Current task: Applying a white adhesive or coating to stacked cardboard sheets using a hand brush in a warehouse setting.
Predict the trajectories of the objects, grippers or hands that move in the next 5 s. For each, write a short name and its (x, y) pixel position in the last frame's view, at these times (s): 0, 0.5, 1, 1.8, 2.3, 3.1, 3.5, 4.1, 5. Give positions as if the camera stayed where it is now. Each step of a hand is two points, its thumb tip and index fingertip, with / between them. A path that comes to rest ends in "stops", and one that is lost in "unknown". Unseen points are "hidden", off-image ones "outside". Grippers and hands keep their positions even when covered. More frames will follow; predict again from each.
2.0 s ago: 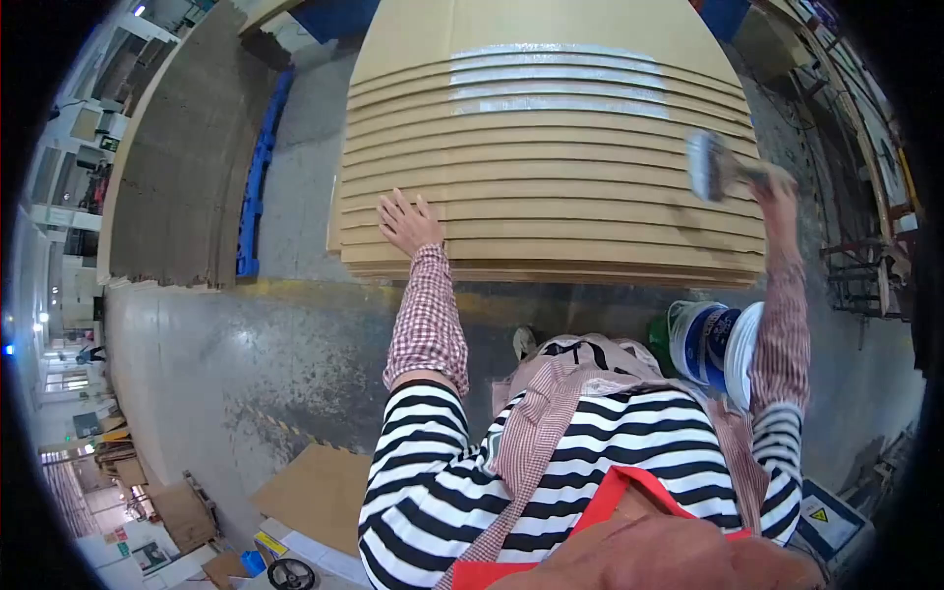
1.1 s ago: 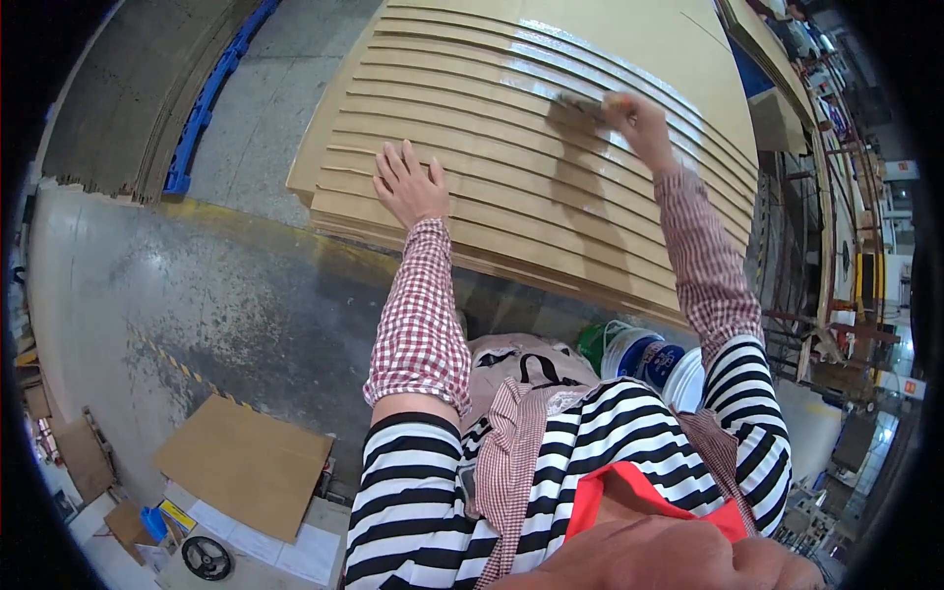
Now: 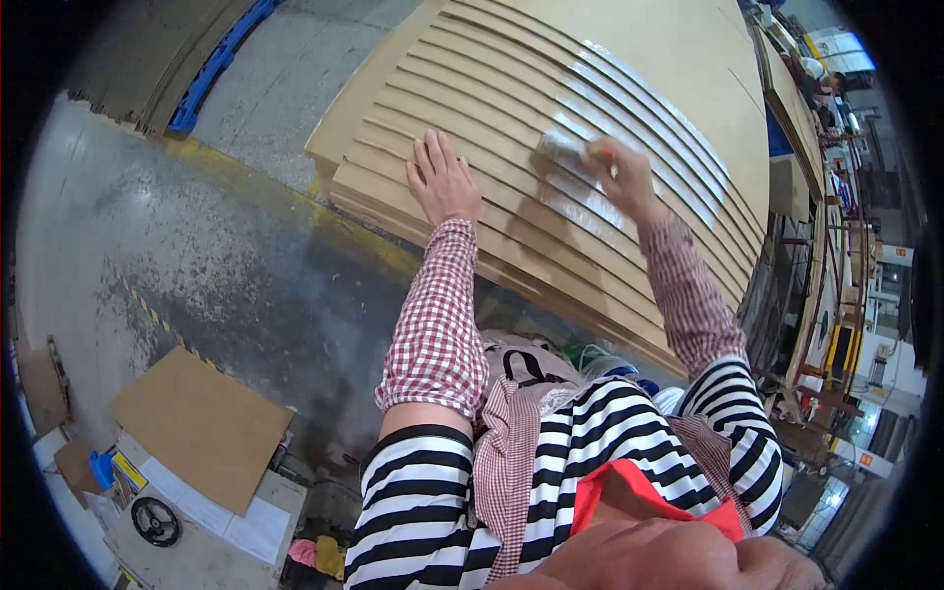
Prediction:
wide glue brush with orange-tipped handle: (575, 152) (558, 140) (545, 168) (630, 137) (580, 112) (685, 159) (700, 184) (719, 256) (703, 223)
right hand: (584, 157)/(593, 156) (573, 143)/(575, 139) (560, 177)/(562, 172) (646, 156)/(647, 150) (591, 121)/(593, 116) (700, 184)/(701, 170) (705, 212)/(706, 201) (753, 276)/(748, 266) (730, 213)/(719, 221)

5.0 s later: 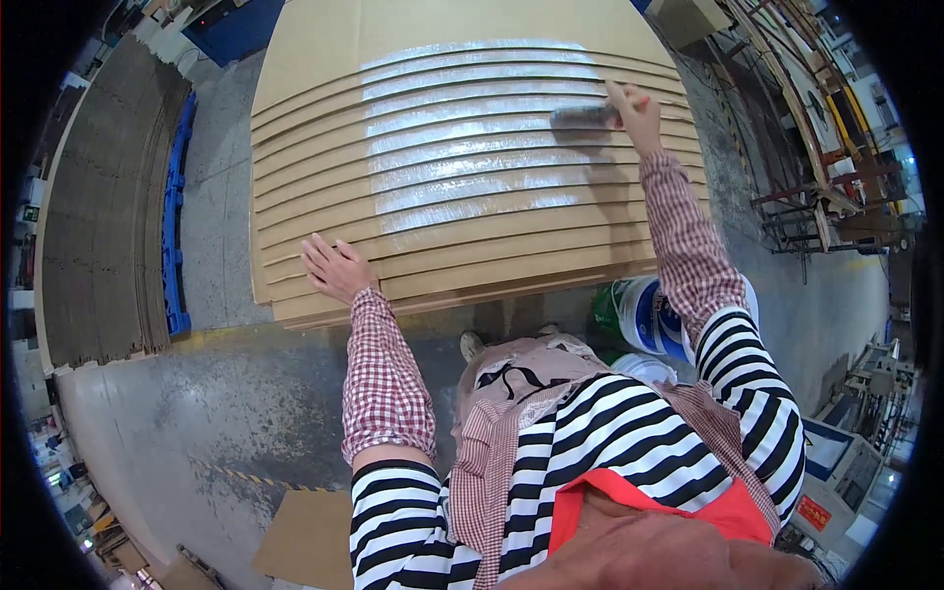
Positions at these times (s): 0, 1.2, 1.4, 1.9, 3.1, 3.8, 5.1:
wide glue brush with orange-tipped handle: (593, 117) (620, 182) (597, 161) (570, 179) (579, 115) (607, 202) (387, 223)
right hand: (608, 87)/(608, 102) (636, 148)/(636, 164) (611, 130)/(618, 147) (574, 142)/(593, 159) (592, 119)/(592, 128) (628, 170)/(628, 182) (382, 222)/(409, 213)

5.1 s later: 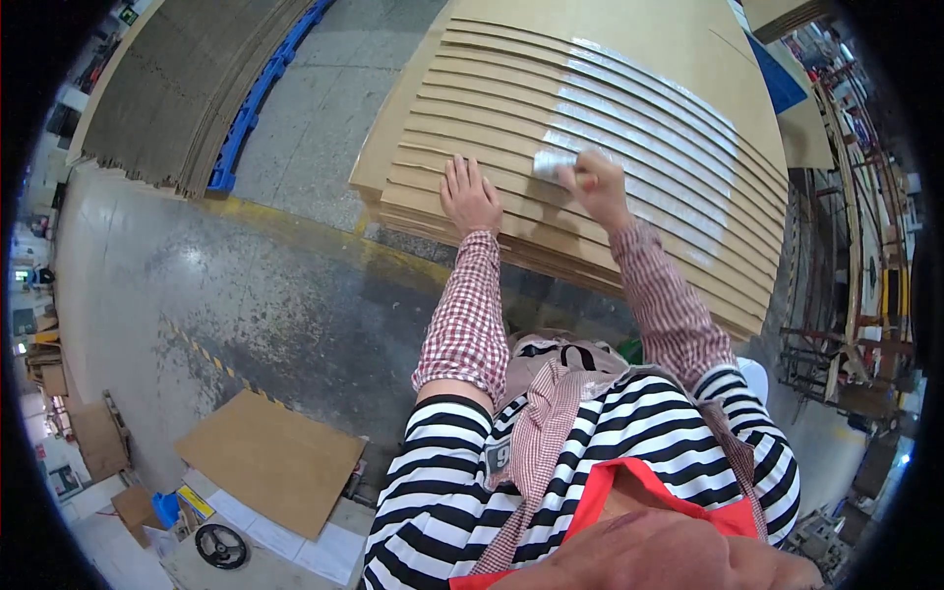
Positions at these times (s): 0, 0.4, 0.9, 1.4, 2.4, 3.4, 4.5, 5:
wide glue brush with orange-tipped handle: (562, 170) (562, 171) (642, 150) (683, 114) (783, 245) (745, 198) (627, 55) (772, 194)
right hand: (560, 166)/(583, 172) (569, 166)/(591, 174) (618, 149)/(634, 159) (645, 105)/(657, 114) (779, 272)/(775, 262) (748, 191)/(738, 200) (600, 56)/(611, 71) (724, 207)/(727, 204)

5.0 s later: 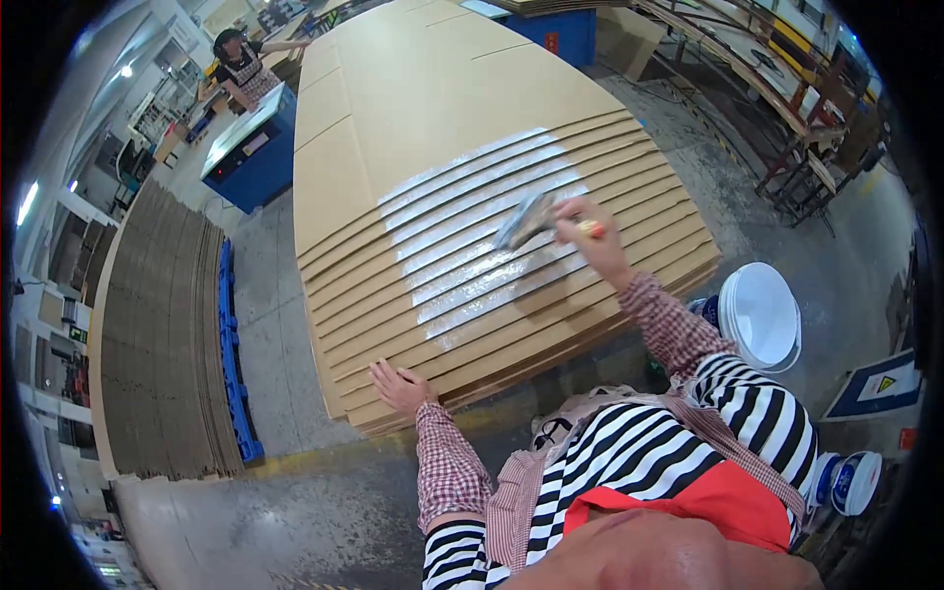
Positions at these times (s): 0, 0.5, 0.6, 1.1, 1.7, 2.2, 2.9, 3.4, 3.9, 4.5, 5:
wide glue brush with orange-tipped handle: (538, 220) (736, 223) (757, 234) (814, 317) (777, 415) (713, 418) (692, 437) (713, 424) hidden hidden hidden
left hand: (400, 370)/(380, 361) (395, 369)/(377, 361) (394, 370)/(376, 361) (387, 368)/(372, 362) (367, 363)/(350, 360) (364, 365)/(348, 362) (371, 369)/(353, 364) (384, 368)/(366, 364) (398, 364)/(379, 359) (390, 370)/(375, 362) (390, 370)/(375, 362)
right hand: (561, 230)/(561, 224) (751, 244)/(752, 234) (772, 261)/(773, 250) (827, 349)/(826, 340) (779, 429)/(783, 424) (692, 436)/(696, 428) (664, 436)/(674, 428) (695, 350)/(704, 342) (697, 237)/(707, 240) (685, 248)/(698, 246) (684, 247)/(699, 245)

